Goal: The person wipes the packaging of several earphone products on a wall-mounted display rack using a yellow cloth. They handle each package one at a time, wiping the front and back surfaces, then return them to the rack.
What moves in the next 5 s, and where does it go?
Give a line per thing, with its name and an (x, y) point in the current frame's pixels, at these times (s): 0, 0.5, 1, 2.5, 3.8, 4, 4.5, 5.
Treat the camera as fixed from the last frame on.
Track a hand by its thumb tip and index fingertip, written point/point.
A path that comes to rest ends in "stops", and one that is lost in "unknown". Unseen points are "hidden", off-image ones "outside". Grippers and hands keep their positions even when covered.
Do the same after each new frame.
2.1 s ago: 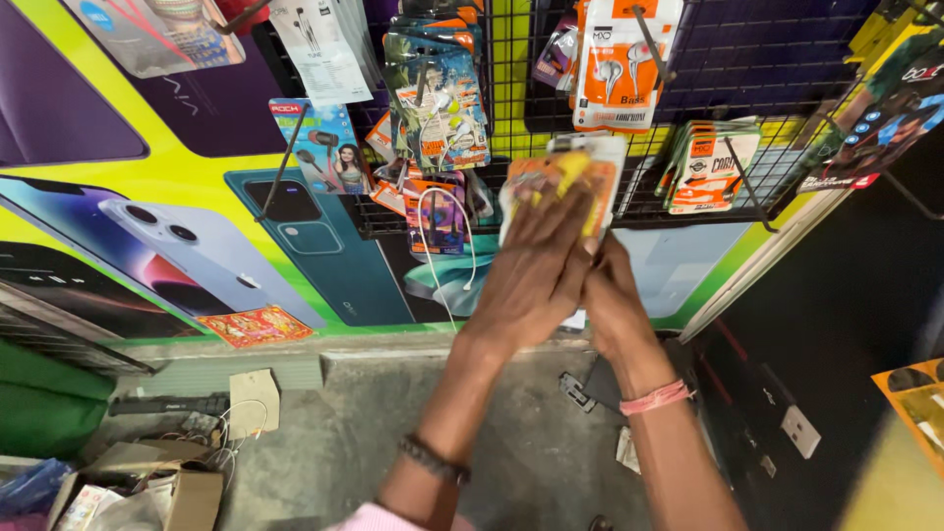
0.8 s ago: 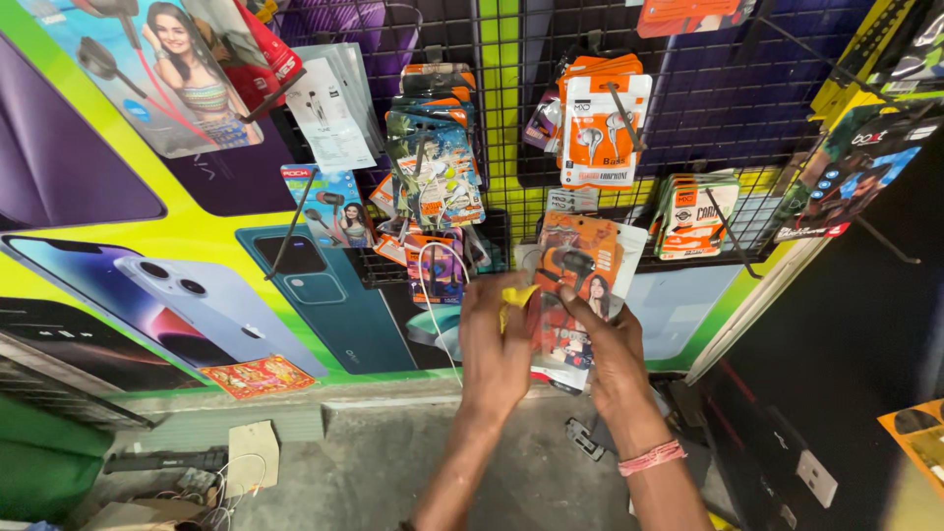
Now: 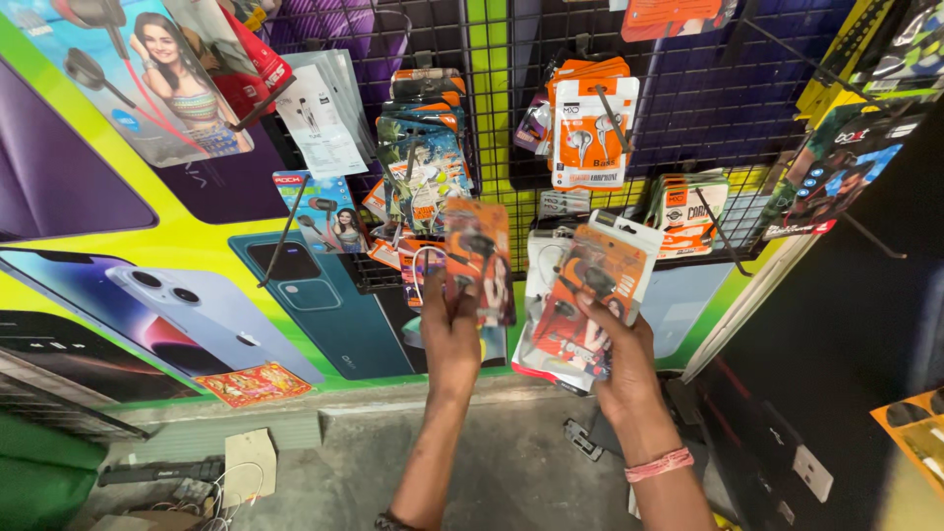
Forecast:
yellow cloth: (521, 316) (546, 287) (573, 256) (581, 284) (475, 279) (492, 281) (454, 296) (489, 293)
orange boAt earphone pack: (587, 299) (563, 291) hidden (577, 257) (509, 264) (530, 271) (487, 279) hidden
white pouch with black-and-yellow earphones: (546, 273) (515, 275) (503, 272) (522, 264) (546, 323) (561, 332) (592, 309) (559, 326)
white and grey Buds Neo pouch: (631, 243) (605, 224) (579, 222) (608, 234) (603, 272) (605, 272) (650, 233) (604, 252)
left hand: (472, 286)/(463, 268) (484, 304)/(493, 291) (575, 305)/(566, 250) (579, 348)/(577, 321) (512, 272)/(514, 285) (526, 277)/(524, 293) (484, 297)/(488, 290) (492, 294)/(507, 299)
right hand: (585, 301)/(587, 284) (555, 293)/(558, 268) (561, 313)/(570, 269) (606, 291)/(577, 281) (562, 292)/(585, 264) (555, 298)/(578, 268) (599, 298)/(607, 272) (570, 307)/(568, 286)

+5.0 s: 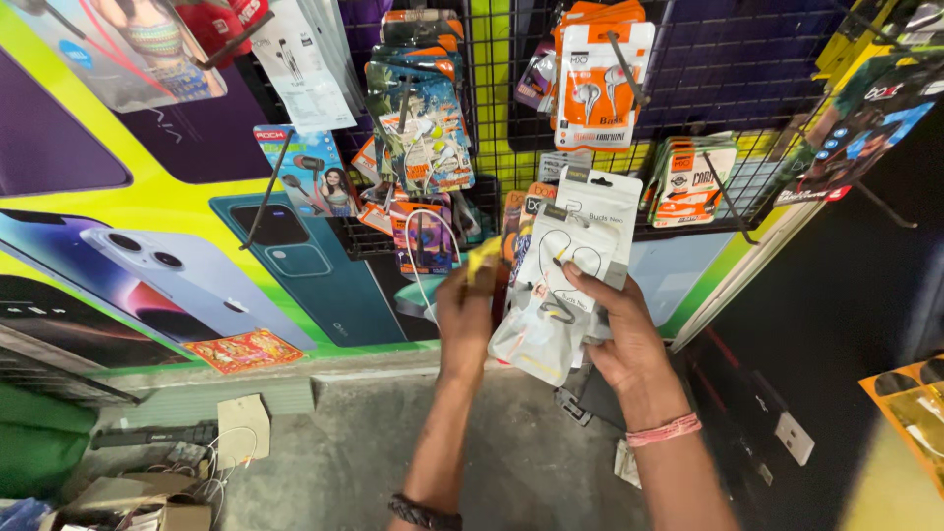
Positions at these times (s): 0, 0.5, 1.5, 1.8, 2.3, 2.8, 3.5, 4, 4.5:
yellow cloth: (484, 258) (473, 265) (581, 220) (566, 244) (523, 225) (548, 248) (515, 273) (448, 253) (505, 253)
white pouch with black-and-yellow earphones: (558, 292) (541, 270) (554, 267) (580, 278) (561, 273) (567, 266) (538, 243) (457, 213) (535, 204)
white and grey Buds Neo pouch: (606, 214) (600, 202) (572, 187) (602, 201) (574, 191) (579, 199) (592, 250) (567, 235) (612, 228)
red and grey OUD earphone pack: hidden hidden hidden hidden hidden hidden hidden (508, 269) (553, 257)
left hand: (487, 259)/(503, 265) (473, 269)/(477, 266) (570, 261)/(568, 212) (551, 292)/(547, 239) (538, 264)/(528, 211) (549, 300)/(538, 242) (528, 267)/(513, 259) (462, 257)/(462, 250) (499, 246)/(512, 248)
right hand: (569, 272)/(567, 251) (548, 263)/(545, 245) (565, 281)/(567, 246) (579, 277)/(588, 254) (559, 267)/(555, 248) (564, 269)/(556, 249) (574, 254)/(572, 242) (564, 241)/(567, 227) (598, 240)/(593, 225)

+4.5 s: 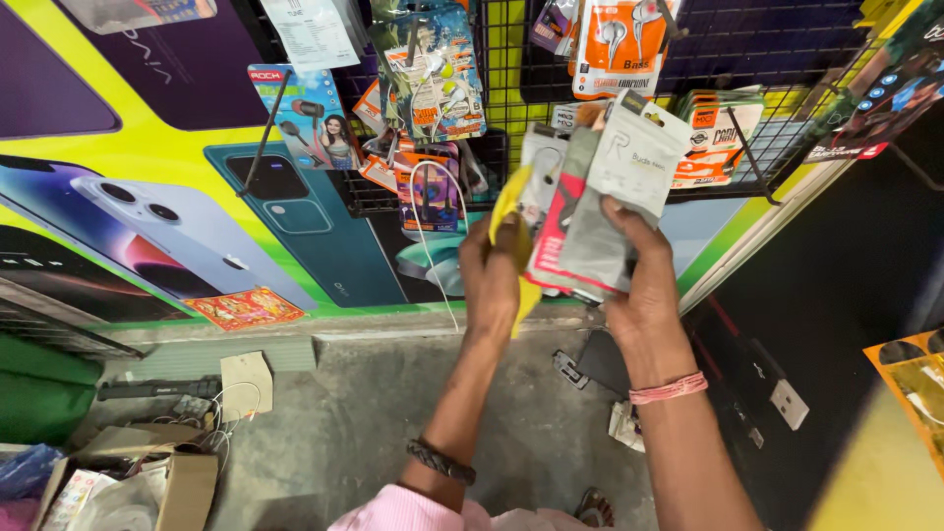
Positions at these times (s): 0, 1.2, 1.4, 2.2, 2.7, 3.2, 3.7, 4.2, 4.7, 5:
yellow cloth: (510, 221) (620, 236) (599, 185) (506, 233) (480, 223) (458, 231) (451, 233) (480, 229) (594, 160) (621, 196)
orange boAt earphone pack: hidden hidden hidden hidden (626, 178) (625, 184) (664, 186) (646, 190) (633, 169) (625, 156)
white and grey Buds Neo pouch: (622, 195) (579, 206) (581, 222) (587, 229) (541, 210) (486, 189) (493, 213) hidden hidden hidden
red and grey OUD earphone pack: (561, 224) (522, 232) (550, 313) (538, 240) (585, 241) (556, 237) (608, 230) (577, 232) (582, 242) (567, 224)
white boAt earphone pack: hidden (524, 183) (528, 181) (545, 175) (594, 169) (568, 168) (635, 165) (602, 159) (580, 161) (567, 162)
left hand: (505, 214)/(517, 216) (601, 270)/(618, 214) (581, 215)/(584, 157) (573, 241)/(560, 245) (505, 228)/(512, 229) (477, 204)/(481, 241) (487, 221)/(478, 245) (461, 224)/(468, 229) (576, 207)/(558, 156) (597, 244)/(601, 188)
right hand: (608, 206)/(603, 192) (594, 257)/(610, 218) (580, 250)/(576, 223) (593, 228)/(578, 226) (563, 244)/(587, 209) (544, 257)/(571, 216) (617, 241)/(614, 226) (591, 240)/(590, 230) (578, 243)/(578, 211) (590, 241)/(593, 210)

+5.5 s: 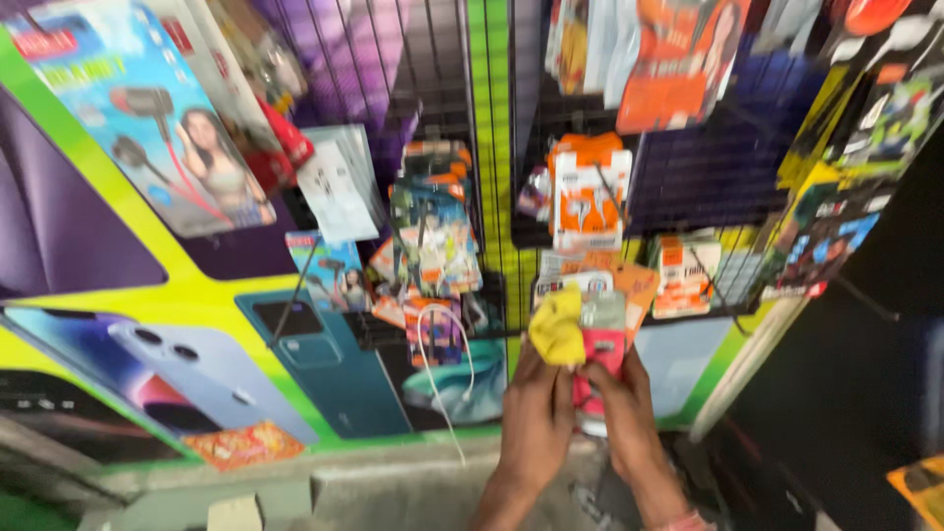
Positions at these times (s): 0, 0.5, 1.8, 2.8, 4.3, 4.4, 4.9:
yellow cloth: (558, 326) (450, 184) hidden (335, 160) (338, 172) (341, 167) (333, 166)
orange boAt earphone pack: (636, 295) (601, 147) (525, 9) (564, 26) outside outside outside
red and grey OUD earphone pack: (597, 347) (537, 240) outside (369, 36) (361, 30) (364, 25) (373, 37)
white boAt earphone pack: (575, 285) (529, 145) (451, 98) (477, 119) (473, 114) (475, 102) outside
left hand: (560, 372)/(567, 346) (473, 187)/(475, 183) outside outside/(341, 34) outside outside outside/(313, 45)
right hand: (582, 366)/(591, 330) (542, 256)/(547, 222) (482, 52)/(483, 84) (516, 82)/(516, 118) (519, 63)/(510, 87) (518, 53)/(511, 71) outside

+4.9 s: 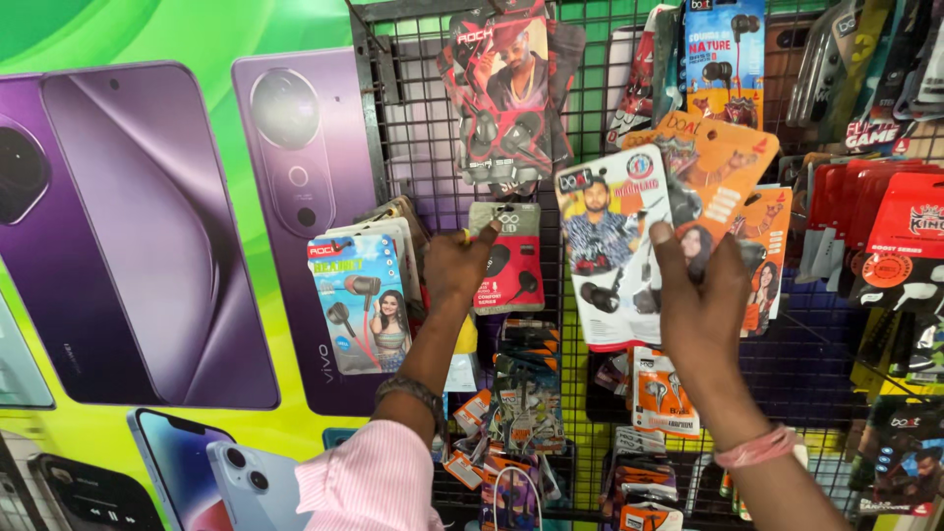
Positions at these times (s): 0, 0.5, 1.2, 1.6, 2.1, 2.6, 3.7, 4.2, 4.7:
yellow cloth: (465, 333) (488, 232) (490, 334) (487, 325) (483, 326) (481, 322) (453, 256) (522, 317) (492, 264)
orange boAt earphone pack: (711, 184) (613, 222) (591, 236) (600, 239) (603, 241) (604, 248) (638, 237) (583, 278) (532, 283)
orange boAt earphone pack: (673, 155) hidden hidden hidden hidden hidden (585, 236) (585, 258) (585, 280)
white boAt earphone pack: (619, 248) (562, 280) (529, 274) (523, 266) (524, 265) (527, 266) (517, 234) (499, 196) (499, 196)
left hand: (496, 226)/(466, 258) (514, 211)/(520, 221) (490, 213)/(501, 222) (477, 210)/(490, 214) (481, 211)/(494, 216) (495, 209)/(507, 219) (496, 218)/(468, 209) (549, 244)/(536, 253) (518, 242)/(514, 249)
right hand: (656, 234)/(671, 262) (589, 251)/(583, 262) (587, 244)/(568, 254) (596, 248)/(578, 256) (600, 251)/(580, 258) (605, 250)/(587, 267) (635, 239)/(637, 263) (583, 282)/(583, 284) (584, 274)/(586, 305)

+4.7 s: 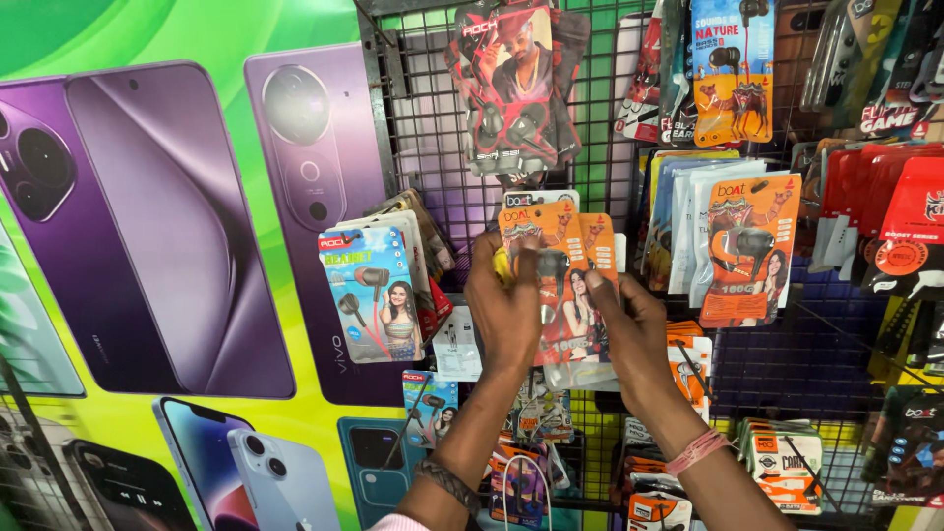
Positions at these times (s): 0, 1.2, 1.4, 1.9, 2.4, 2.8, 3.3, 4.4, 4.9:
yellow cloth: (503, 265) (508, 345) (507, 344) (504, 347) (471, 258) (500, 345) (497, 340) (548, 349) (518, 272)
orange boAt earphone pack: (543, 283) (531, 266) (527, 266) (530, 274) (527, 279) (531, 267) (537, 270) (527, 210) (527, 210)
orange boAt earphone pack: (596, 280) (595, 294) (594, 294) (595, 295) (595, 294) (594, 297) (598, 296) (618, 258) (578, 277)
left hand: (528, 243)/(524, 250) (492, 228)/(496, 247) (483, 227)/(486, 247) (492, 228)/(493, 247) (488, 230)/(486, 254) (496, 221)/(502, 242) (504, 220)/(506, 231) (546, 224)/(546, 236) (558, 256)/(522, 249)
right hand: (594, 274)/(596, 305) (617, 283)/(605, 304) (615, 284)/(603, 302) (615, 284)/(602, 298) (618, 285)/(609, 309) (613, 284)/(605, 309) (614, 287)/(601, 304) (639, 253)/(645, 289) (588, 275)/(586, 280)

